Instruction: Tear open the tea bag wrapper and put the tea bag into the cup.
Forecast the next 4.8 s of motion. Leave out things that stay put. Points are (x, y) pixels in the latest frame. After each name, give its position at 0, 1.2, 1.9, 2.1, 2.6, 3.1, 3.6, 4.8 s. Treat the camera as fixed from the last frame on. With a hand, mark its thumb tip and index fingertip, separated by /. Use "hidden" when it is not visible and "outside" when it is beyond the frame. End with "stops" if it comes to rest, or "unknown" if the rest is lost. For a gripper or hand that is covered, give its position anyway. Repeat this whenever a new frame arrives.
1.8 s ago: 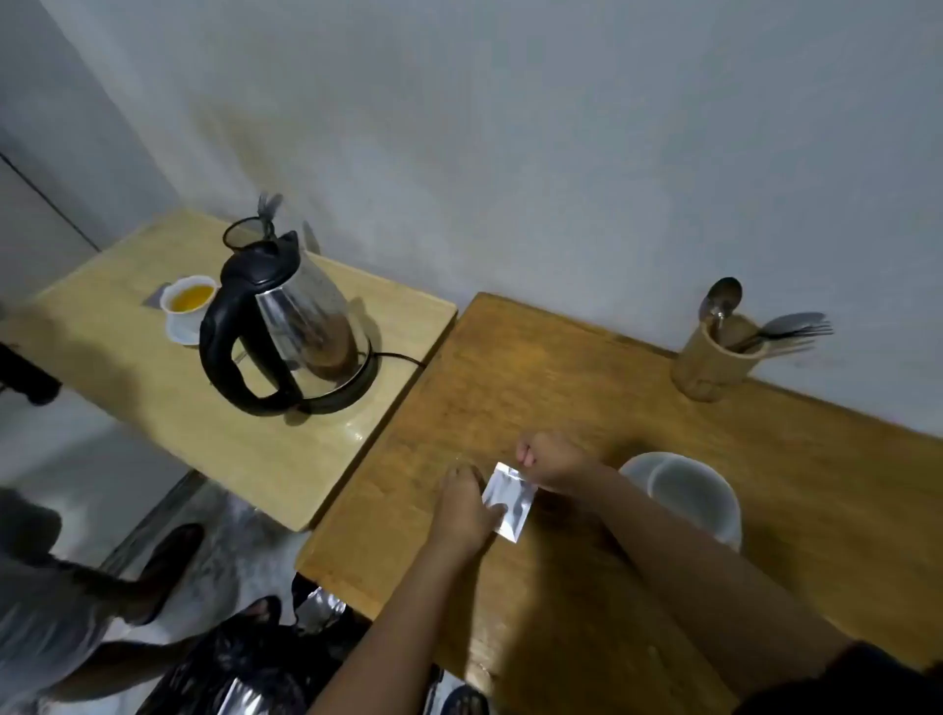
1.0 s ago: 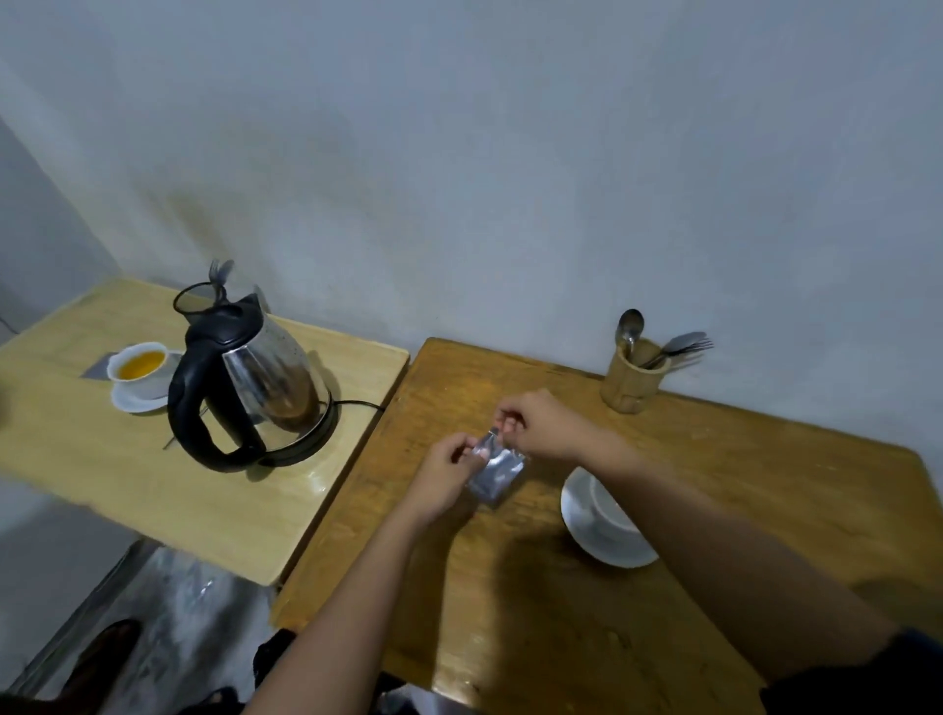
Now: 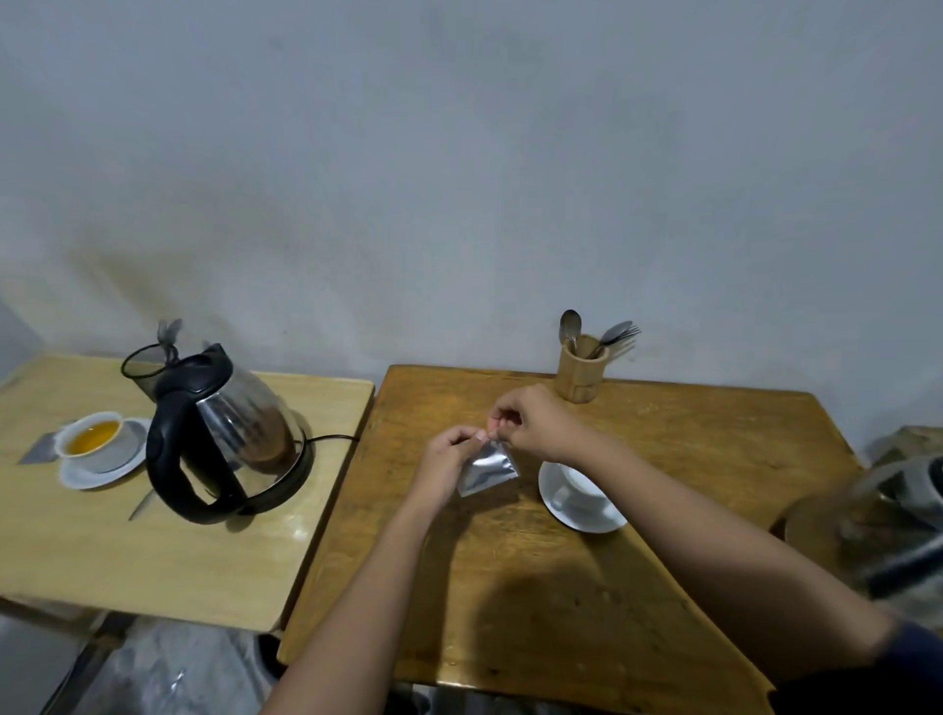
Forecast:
silver foil sachet: (488, 467) (386, 463) (451, 436) (507, 412) (606, 428) (602, 470) (589, 466) (585, 461)
left hand: (486, 434)/(493, 438) (365, 434)/(372, 432) (438, 404)/(445, 405) (499, 378)/(504, 381) (606, 417)/(599, 399) (600, 443)/(600, 440) (581, 457)/(586, 457) (593, 445)/(591, 452)
right hand: (499, 429)/(491, 435) (481, 503)/(466, 506) (451, 456)/(457, 435) (501, 435)/(507, 425) (639, 418)/(638, 417) (626, 429)/(616, 435) (610, 441)/(613, 454) (612, 444)/(614, 449)

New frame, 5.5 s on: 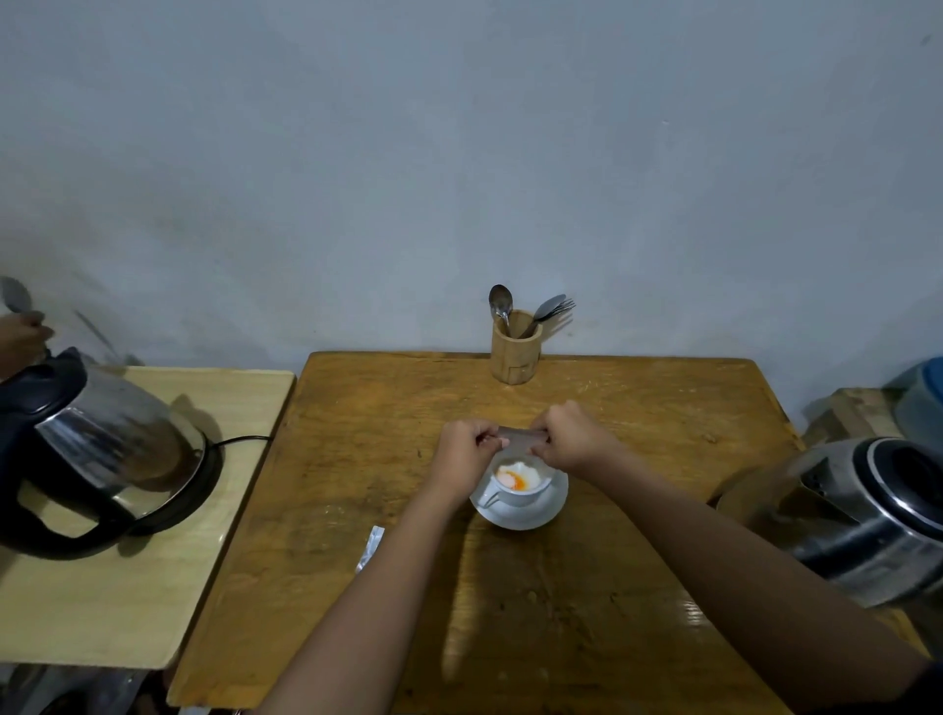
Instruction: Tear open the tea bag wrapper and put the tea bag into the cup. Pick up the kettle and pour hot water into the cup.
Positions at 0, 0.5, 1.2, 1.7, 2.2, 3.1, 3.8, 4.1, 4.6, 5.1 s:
silver foil sachet: (519, 441) (434, 428) (373, 546) (375, 551) (361, 543) stops
steel electric kettle with black handle: (843, 519) (843, 519) (843, 519) (843, 519) (843, 519) (818, 519) (815, 520) (823, 525) (820, 523) (833, 512)
left hand: (505, 441)/(502, 451) (409, 436)/(412, 438) (344, 558)/(344, 534) (344, 567)/(349, 543) (379, 549)/(384, 523) (491, 485)/(495, 481) (491, 485)/(491, 480) (490, 485)/(493, 481) (494, 490)/(496, 485) (487, 483)/(496, 481)
right hand: (530, 443)/(536, 455) (436, 438)/(439, 448) (392, 559)/(385, 542) (384, 570)/(378, 546) (449, 531)/(437, 508) outside outside outside outside outside

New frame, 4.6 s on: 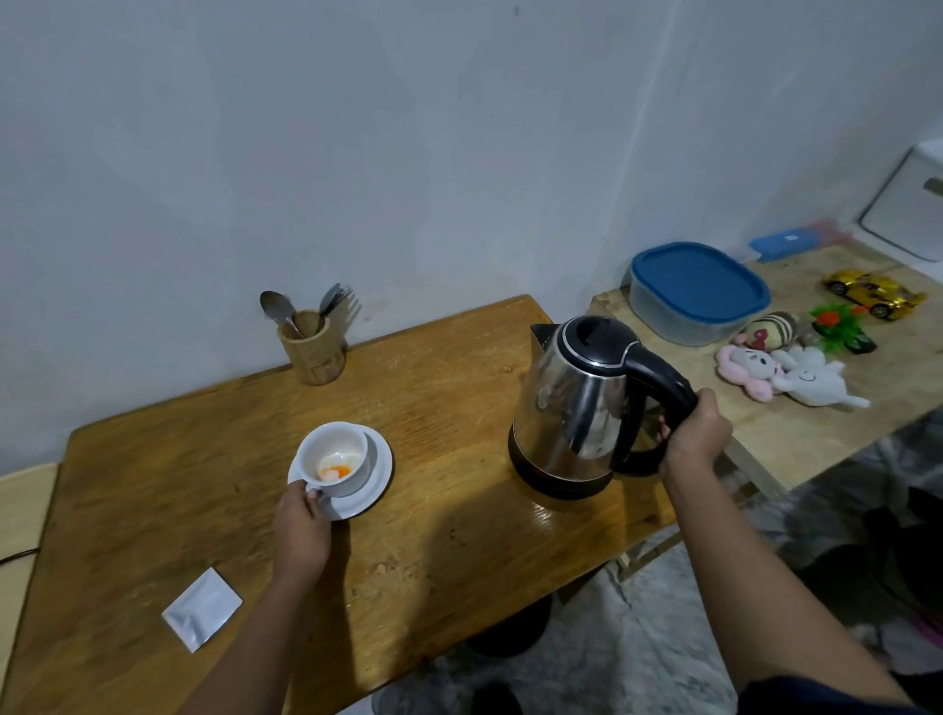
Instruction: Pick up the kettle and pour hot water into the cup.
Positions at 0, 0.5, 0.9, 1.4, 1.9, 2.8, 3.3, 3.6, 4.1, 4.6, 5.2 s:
steel electric kettle with black handle: (584, 404) (575, 393) (502, 398) (432, 426) (420, 422) (419, 427) stops
left hand: (312, 487)/(318, 483) (302, 483)/(315, 479) (293, 481)/(304, 473) (284, 481)/(301, 476) stops
right hand: (693, 394)/(676, 396) (692, 356)/(681, 370) (600, 334)/(588, 356) (502, 336)/(499, 374) (475, 324)/(478, 355) (464, 324)/(475, 363) stops

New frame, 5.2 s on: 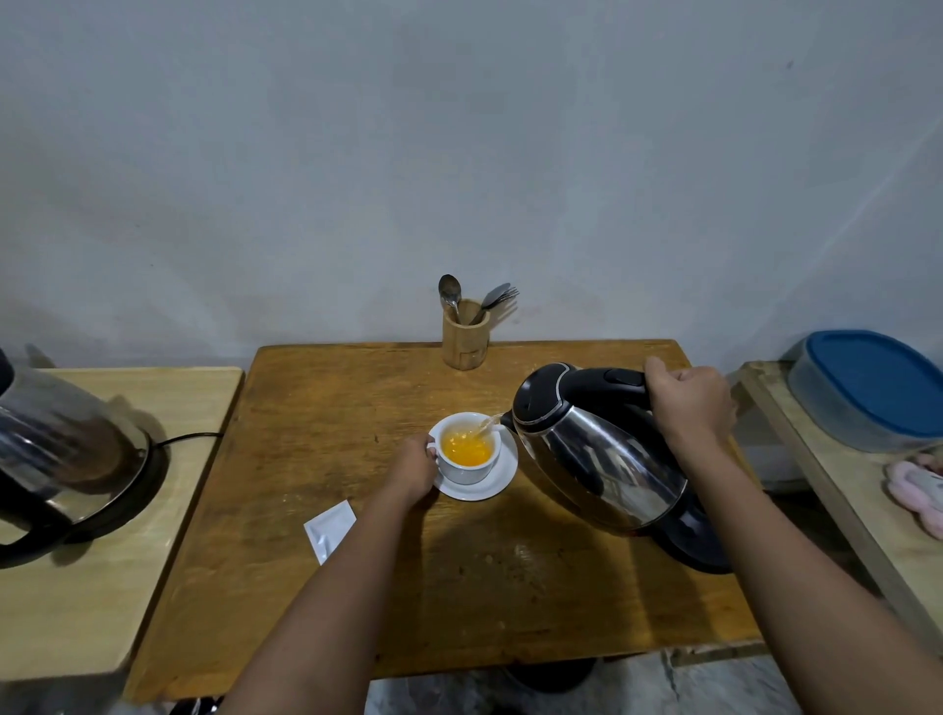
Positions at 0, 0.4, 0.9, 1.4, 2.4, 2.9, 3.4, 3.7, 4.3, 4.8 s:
steel electric kettle with black handle: (598, 448) (597, 448) (595, 448) (589, 446) (638, 425) (738, 459) (758, 472) (749, 469) (748, 481) (751, 483)
right hand: (656, 362)/(668, 400) (654, 361)/(665, 402) (655, 363)/(667, 403) (646, 361)/(659, 398) (760, 381)/(729, 403) (903, 462)/(899, 479) (937, 495)/(934, 503) (922, 494)/(915, 505) (917, 527)/(906, 537) (934, 528)/(893, 528)

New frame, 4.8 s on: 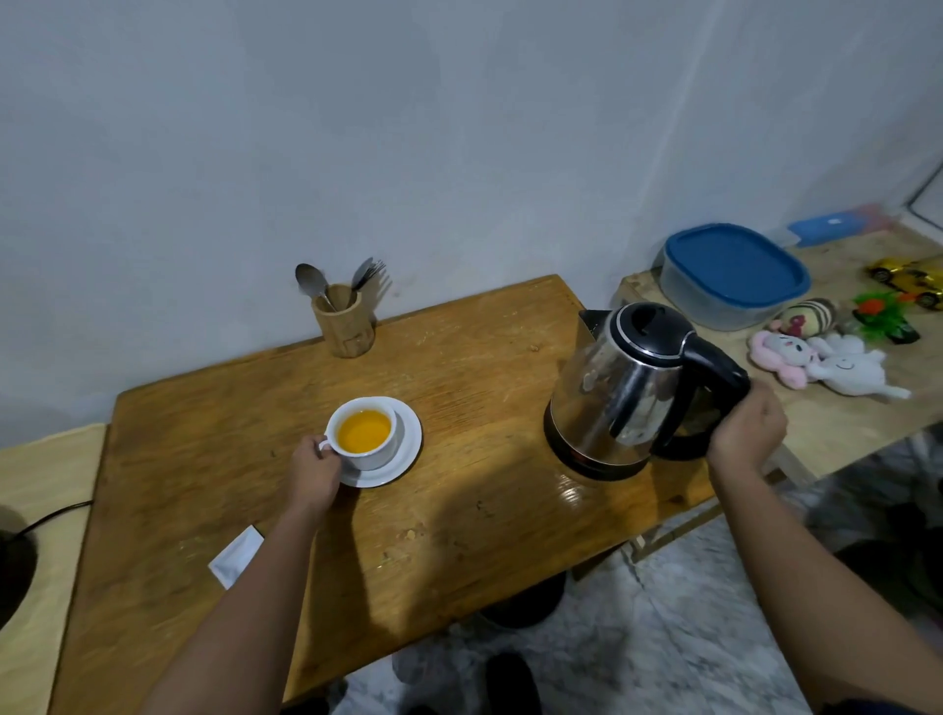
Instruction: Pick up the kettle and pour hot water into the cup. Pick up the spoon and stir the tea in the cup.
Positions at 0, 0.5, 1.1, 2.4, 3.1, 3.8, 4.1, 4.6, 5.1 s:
metal spoon: (314, 284) (314, 284) (318, 283) (377, 392) (371, 428) (372, 426) (358, 420) (367, 428) (367, 410)
right hand: (760, 385)/(729, 395) (598, 330)/(582, 307) (337, 301)/(330, 304) (392, 369)/(397, 379) (377, 402)/(373, 401) (356, 399)/(353, 404) (347, 395)/(347, 399) (346, 398)/(350, 399) (349, 384)/(354, 386)

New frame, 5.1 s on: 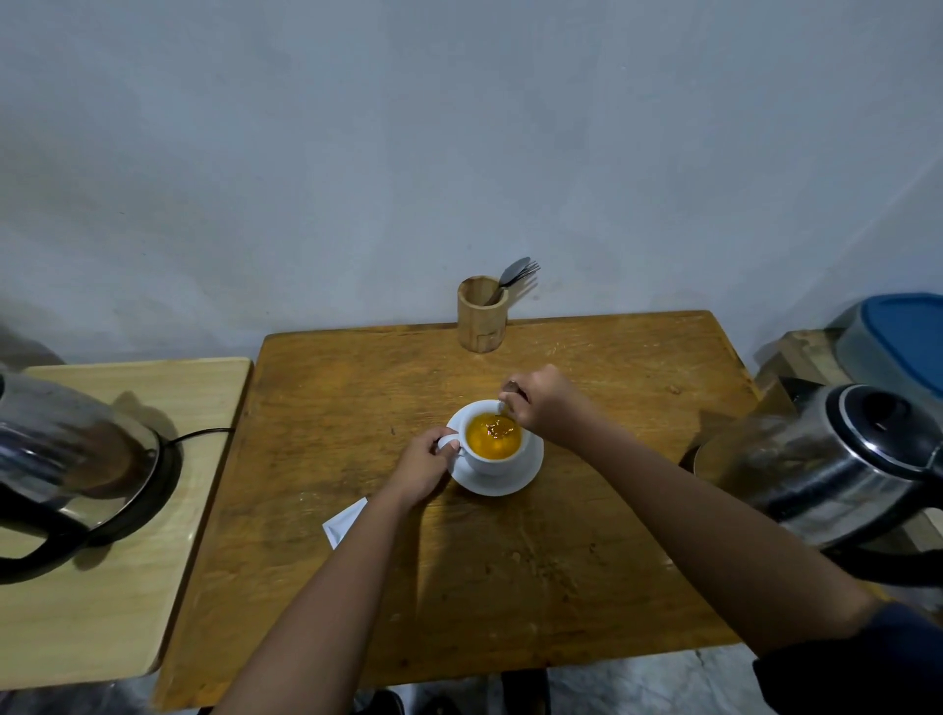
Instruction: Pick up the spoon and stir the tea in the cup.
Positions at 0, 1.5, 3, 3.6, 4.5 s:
metal spoon: (500, 417) (504, 424) (495, 426) (509, 408) (566, 437)
right hand: (500, 391)/(500, 393) (500, 395)/(502, 399) (492, 413)/(493, 417) (512, 388)/(507, 388) (597, 457)/(591, 460)

